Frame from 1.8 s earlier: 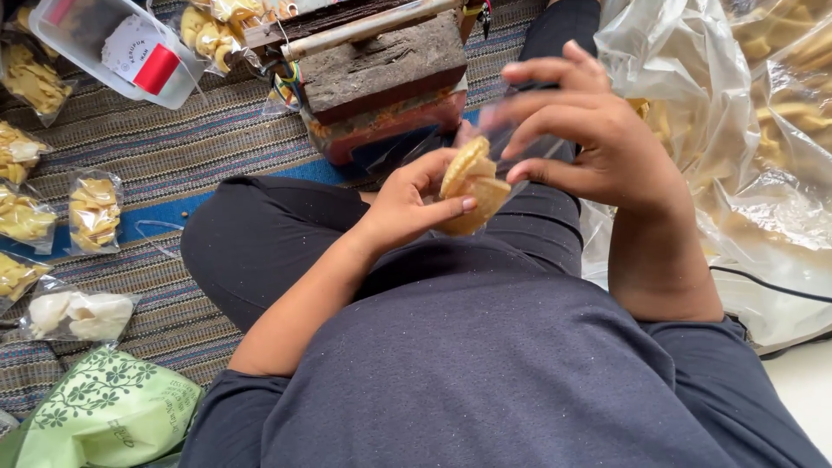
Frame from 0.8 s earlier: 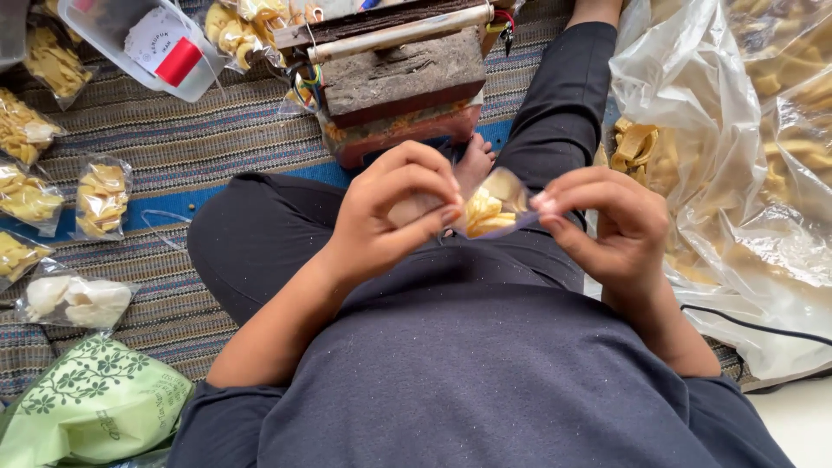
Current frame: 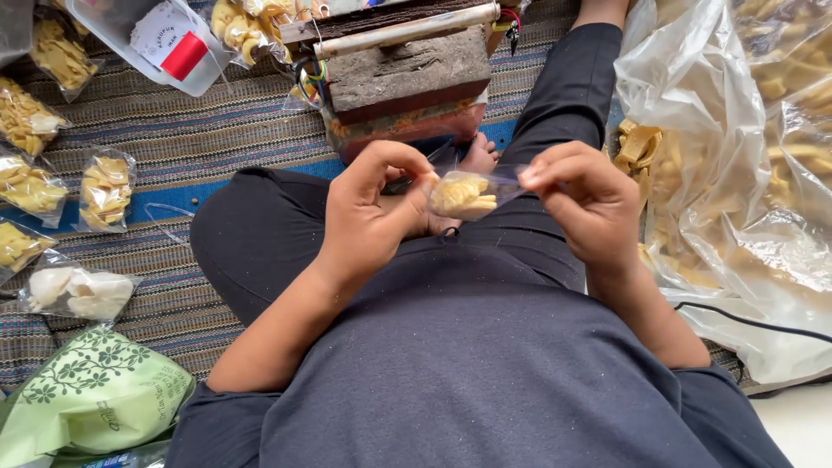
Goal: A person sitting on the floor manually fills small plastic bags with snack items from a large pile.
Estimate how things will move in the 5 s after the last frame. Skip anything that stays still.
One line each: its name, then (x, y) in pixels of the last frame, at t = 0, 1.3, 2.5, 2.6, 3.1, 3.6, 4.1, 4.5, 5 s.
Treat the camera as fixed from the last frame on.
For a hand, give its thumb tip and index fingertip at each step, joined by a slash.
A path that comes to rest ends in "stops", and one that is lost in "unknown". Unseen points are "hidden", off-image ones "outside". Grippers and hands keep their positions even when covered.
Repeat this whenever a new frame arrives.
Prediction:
small clear plastic bag of crackers: (468, 195) (427, 140) (430, 117) (430, 117) (428, 120) (428, 149) (403, 146) (421, 157) hidden
left hand: (429, 190)/(426, 173) (385, 76)/(385, 78) (384, 54)/(379, 67) (384, 53)/(379, 66) (382, 58)/(377, 69) (416, 145)/(412, 143) (356, 123)/(352, 126) (415, 156)/(403, 114) (436, 210)/(432, 189)
right hand: (538, 194)/(538, 187) (463, 68)/(460, 73) (459, 46)/(461, 52) (459, 46)/(461, 51) (457, 46)/(460, 51) (431, 151)/(440, 108) (484, 152)/(487, 158) (450, 208)/(446, 167) (599, 60)/(582, 29)

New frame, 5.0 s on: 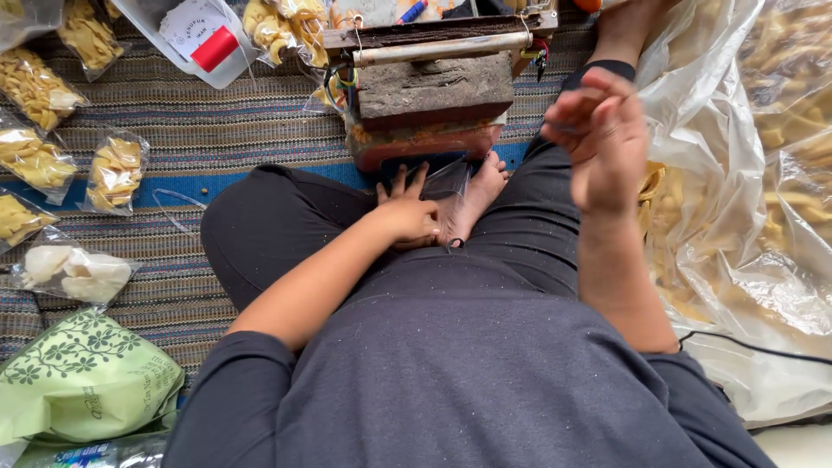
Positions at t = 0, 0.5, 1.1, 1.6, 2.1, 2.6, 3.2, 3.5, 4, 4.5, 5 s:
small clear plastic bag: (445, 185) (462, 199) (453, 201) (443, 194) (444, 198) (454, 201) (457, 195) (454, 195) (471, 198) (481, 224) (458, 219)
stack of curved yellow crackers: hidden hidden hidden hidden hidden hidden hidden (640, 183) (639, 171) (624, 280) (504, 222)
left hand: (438, 231)/(435, 210) (448, 212)/(449, 208) (435, 214)/(433, 183) (411, 183)/(395, 176) (408, 211)/(404, 190) (446, 225)/(446, 219) (443, 206)/(443, 201) (437, 201)/(437, 196) (458, 207)/(449, 200) (456, 231)/(454, 209) (461, 227)/(463, 187)
right hand: (611, 106)/(595, 77) (463, 214)/(458, 183) (468, 207)/(478, 208) (469, 210)/(482, 172) (491, 183)/(502, 174) (488, 197)/(486, 192) (664, 182)/(681, 183) (630, 202)/(644, 180) (641, 182)/(687, 162) (613, 300)/(687, 339) (497, 236)/(503, 196)

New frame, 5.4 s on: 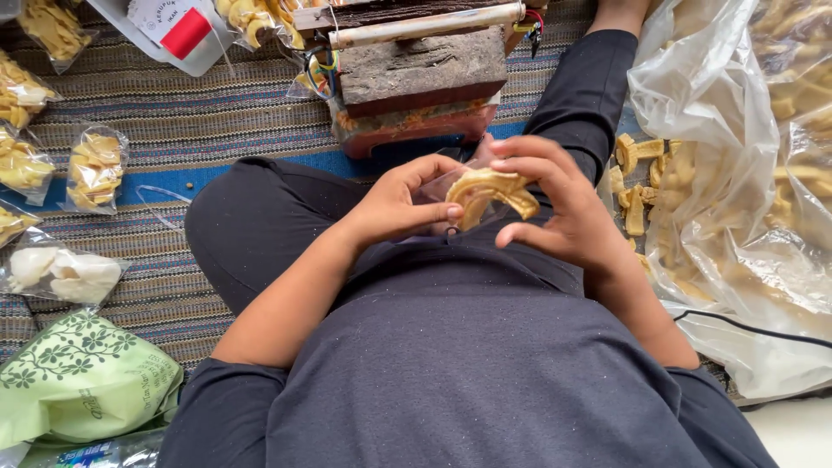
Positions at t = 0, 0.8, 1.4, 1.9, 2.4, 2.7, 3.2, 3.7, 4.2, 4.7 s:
small clear plastic bag: (465, 198) (456, 204) (467, 184) (456, 172) (470, 188) (461, 196) (462, 202) (457, 214) stops
stack of curved yellow crackers: (489, 192) (454, 201) (463, 184) (453, 175) (466, 190) (456, 199) (458, 202) (450, 216) (456, 207) (455, 215)
left hand: (460, 218)/(468, 179) (463, 198)/(476, 161) (477, 204)/(474, 136) (444, 169)/(450, 122) (468, 188)/(476, 156) (472, 201)/(478, 158) (472, 239)/(471, 153) (470, 235)/(470, 180) (475, 242)/(475, 191) (462, 236)/(479, 202)
right hand: (492, 245)/(495, 164) (485, 239)/(486, 191) (504, 187)/(503, 163) (521, 178)/(534, 175) (521, 193)/(508, 190) (491, 177)/(483, 179) (486, 197)/(491, 196) (500, 218)/(502, 220) (473, 257)/(476, 205) (480, 232)/(488, 218)

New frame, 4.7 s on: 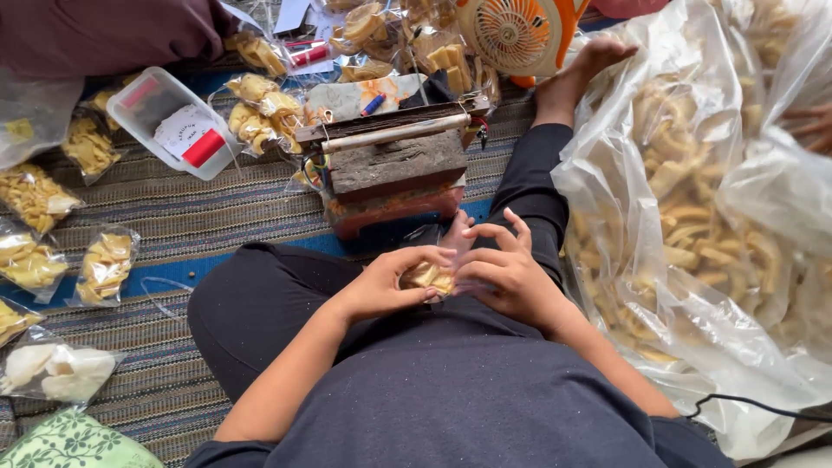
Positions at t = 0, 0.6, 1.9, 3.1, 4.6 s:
small clear plastic bag: (430, 273) (410, 249) (423, 246) (448, 245) (463, 255)
stack of curved yellow crackers: (429, 278) (405, 260) (416, 254) (438, 257) (448, 260)
long yellow cracker piece: hidden hidden hidden (492, 192) (485, 250)
left hand: (438, 297)/(449, 265) (417, 276)/(409, 244) (413, 273)/(411, 243) (433, 276)/(443, 233) (453, 285)/(451, 234)
right hand: (452, 291)/(458, 278) (552, 233)/(564, 215) (639, 237)/(640, 232) (505, 207)/(520, 166) (479, 303)/(494, 238)

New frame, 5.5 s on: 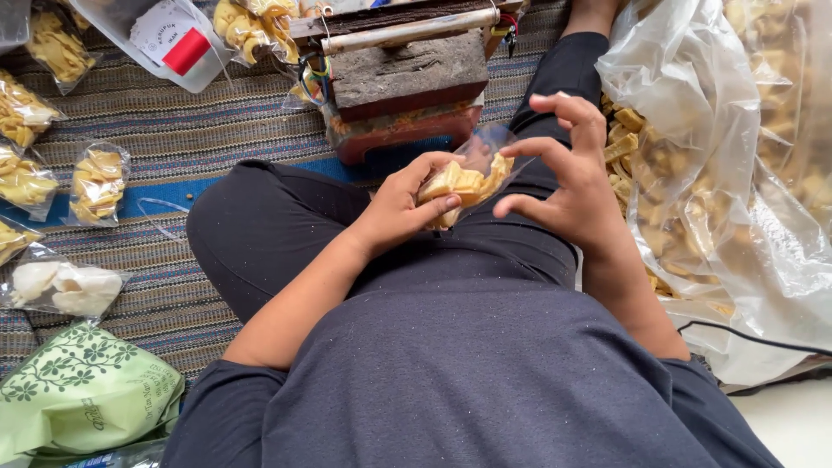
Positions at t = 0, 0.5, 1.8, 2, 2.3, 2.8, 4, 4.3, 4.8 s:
small clear plastic bag: (468, 179) (439, 168) (418, 154) (410, 149) (461, 172) (467, 196) (461, 184) (479, 187) (476, 197)
stack of curved yellow crackers: (455, 187) (432, 183) (421, 161) (412, 159) (456, 180) (458, 198) (459, 191) (479, 195) (476, 204)
long yellow cracker piece: (491, 177) (454, 161) (416, 129) (406, 130) hidden hidden hidden hidden hidden
left hand: (463, 204)/(461, 160) (447, 188)/(435, 139) (419, 156)/(408, 120) (411, 154)/(392, 112) (468, 208)/(458, 145) (466, 230)/(483, 164) (471, 216)/(457, 167) (449, 193)/(455, 149) (452, 186)/(452, 179)
right hand: (485, 218)/(502, 149) (511, 167)/(528, 126) (462, 199)/(468, 183) (474, 202)/(477, 204) (485, 240)/(512, 163) (468, 251)/(467, 214) (496, 183)/(506, 174) (507, 180)/(517, 177) (511, 189)/(524, 190)

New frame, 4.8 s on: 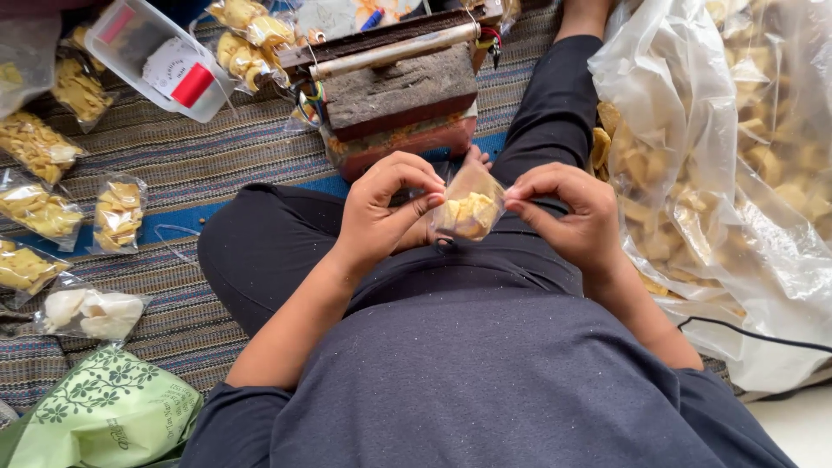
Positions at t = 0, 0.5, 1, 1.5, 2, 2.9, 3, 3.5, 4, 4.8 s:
small clear plastic bag: (468, 208) (475, 207) (513, 248) (469, 220) (449, 208) (434, 171) (434, 157) (430, 133) stops
stack of curved yellow crackers: (468, 214) (472, 211) (509, 248) (466, 223) (448, 211) (434, 184) (433, 169) (431, 143) stops
left hand: (444, 198)/(444, 192) (445, 199)/(442, 200) (473, 261)/(470, 247) (427, 199)/(428, 191) (429, 194)/(424, 181) (399, 125)/(404, 132) (395, 114)/(397, 118) (385, 89)/(383, 97) (385, 84)/(381, 93) (388, 104)/(388, 112)
right hand: (502, 200)/(515, 200) (518, 201)/(527, 197) (572, 257)/(586, 249) (532, 192)/(565, 185) (481, 191)/(484, 164) (463, 122)/(466, 126) (463, 108)/(465, 112) (457, 75)/(457, 77) (454, 70)/(456, 72) (457, 92)/(456, 93)

